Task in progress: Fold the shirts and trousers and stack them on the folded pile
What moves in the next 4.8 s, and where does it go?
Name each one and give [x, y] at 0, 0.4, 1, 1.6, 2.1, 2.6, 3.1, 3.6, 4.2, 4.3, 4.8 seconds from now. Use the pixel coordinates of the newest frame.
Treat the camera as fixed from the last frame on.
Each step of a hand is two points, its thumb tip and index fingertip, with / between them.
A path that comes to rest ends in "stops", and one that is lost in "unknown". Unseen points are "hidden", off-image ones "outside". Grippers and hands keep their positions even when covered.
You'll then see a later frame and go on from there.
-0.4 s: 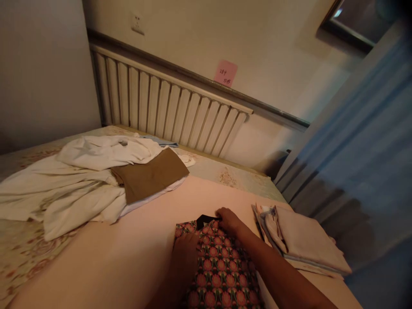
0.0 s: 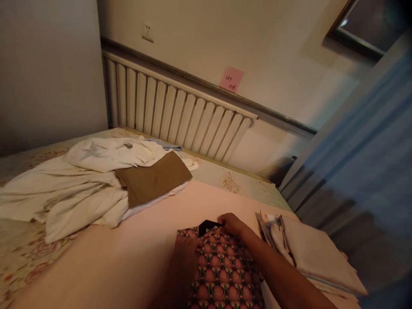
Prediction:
pink patterned shirt with black collar: [220, 268] [218, 248] [212, 218] [212, 217] [215, 216] [216, 261] [217, 266] [218, 273] stops
left hand: [195, 251]/[201, 248] [190, 240]/[193, 224] [184, 243]/[188, 228] [184, 242]/[187, 228] [181, 232]/[185, 229] [177, 228]/[178, 225] [183, 234]/[184, 233] [186, 239]/[186, 233] [193, 243]/[197, 235] [203, 252]/[207, 241] [209, 268]/[212, 251]
right hand: [225, 230]/[223, 229] [223, 213]/[222, 211] [223, 195]/[221, 194] [218, 195]/[217, 195] [225, 204]/[224, 204] outside outside outside [227, 301]/[220, 273] stops

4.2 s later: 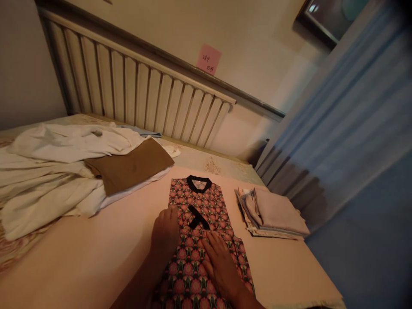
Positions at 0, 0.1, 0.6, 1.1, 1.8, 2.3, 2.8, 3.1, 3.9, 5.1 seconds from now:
left hand: [176, 220]/[180, 213] [186, 226]/[190, 216] [192, 238]/[195, 224] [190, 230]/[189, 216] [188, 234]/[188, 217] stops
right hand: [208, 259]/[202, 240] [208, 259]/[202, 239] [209, 257]/[202, 239] [209, 256]/[202, 239] [208, 255]/[202, 238] [208, 256]/[202, 238] [209, 255]/[203, 238] [209, 255]/[203, 238] [212, 241]/[212, 226] [205, 235]/[205, 220]

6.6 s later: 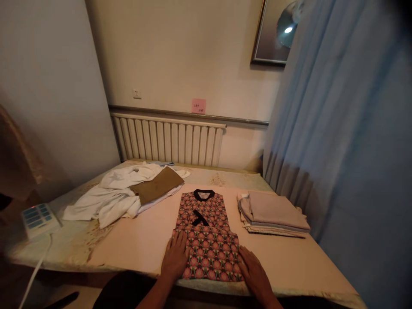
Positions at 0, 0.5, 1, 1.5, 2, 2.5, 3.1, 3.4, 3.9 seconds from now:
left hand: [188, 248]/[187, 234] [188, 247]/[187, 234] [188, 250]/[187, 238] [186, 275]/[190, 253] [176, 272]/[189, 258] [185, 286]/[193, 266] [197, 239]/[193, 226] [197, 239]/[193, 226] [187, 273]/[189, 249]
right hand: [240, 262]/[237, 250] [241, 261]/[239, 249] [238, 269]/[237, 252] [240, 274]/[230, 262] [242, 274]/[228, 260] [246, 290]/[236, 272] [223, 252]/[221, 235] [224, 247]/[223, 230] [248, 300]/[240, 268]

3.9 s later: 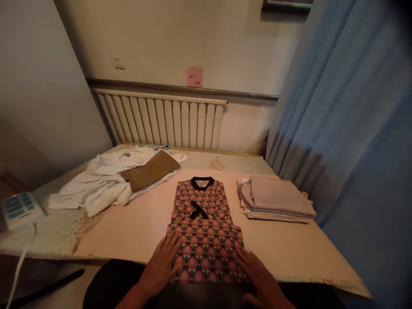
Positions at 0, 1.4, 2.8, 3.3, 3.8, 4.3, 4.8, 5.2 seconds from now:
pink patterned shirt with black collar: [203, 229] [201, 225] [203, 212] [204, 212] [205, 224] stops
left hand: [180, 262]/[183, 238] [173, 242]/[180, 227] [180, 200]/[178, 206] [176, 214]/[177, 215] [172, 230]/[174, 229] [198, 229]/[200, 216] [203, 233]/[204, 221] [204, 234]/[204, 220]
right hand: [245, 288]/[237, 257] [233, 241]/[224, 231] unknown

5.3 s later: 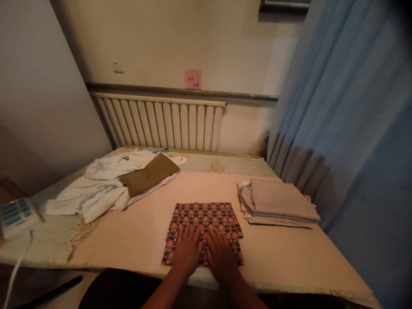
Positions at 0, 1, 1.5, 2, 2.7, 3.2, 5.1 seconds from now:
left hand: [202, 241]/[202, 226] [184, 238]/[182, 225] [215, 244]/[217, 230] [202, 241]/[200, 225] [167, 235]/[170, 230] [164, 241]/[166, 244] [177, 231]/[177, 236]
right hand: [209, 248]/[205, 234] [226, 249]/[226, 235] [225, 249]/[225, 236] stops

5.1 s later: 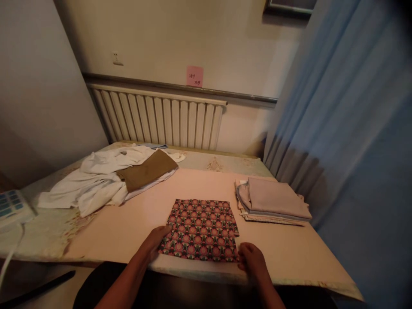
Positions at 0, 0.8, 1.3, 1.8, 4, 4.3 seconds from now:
pink patterned shirt with black collar: [202, 229] [200, 230] [199, 232] [198, 233] [271, 191] [271, 190]
left hand: [176, 226]/[176, 230] [176, 224]/[176, 229] [177, 228]/[176, 225] [179, 227]/[179, 222] [250, 183]/[242, 175] [267, 180]/[267, 173]

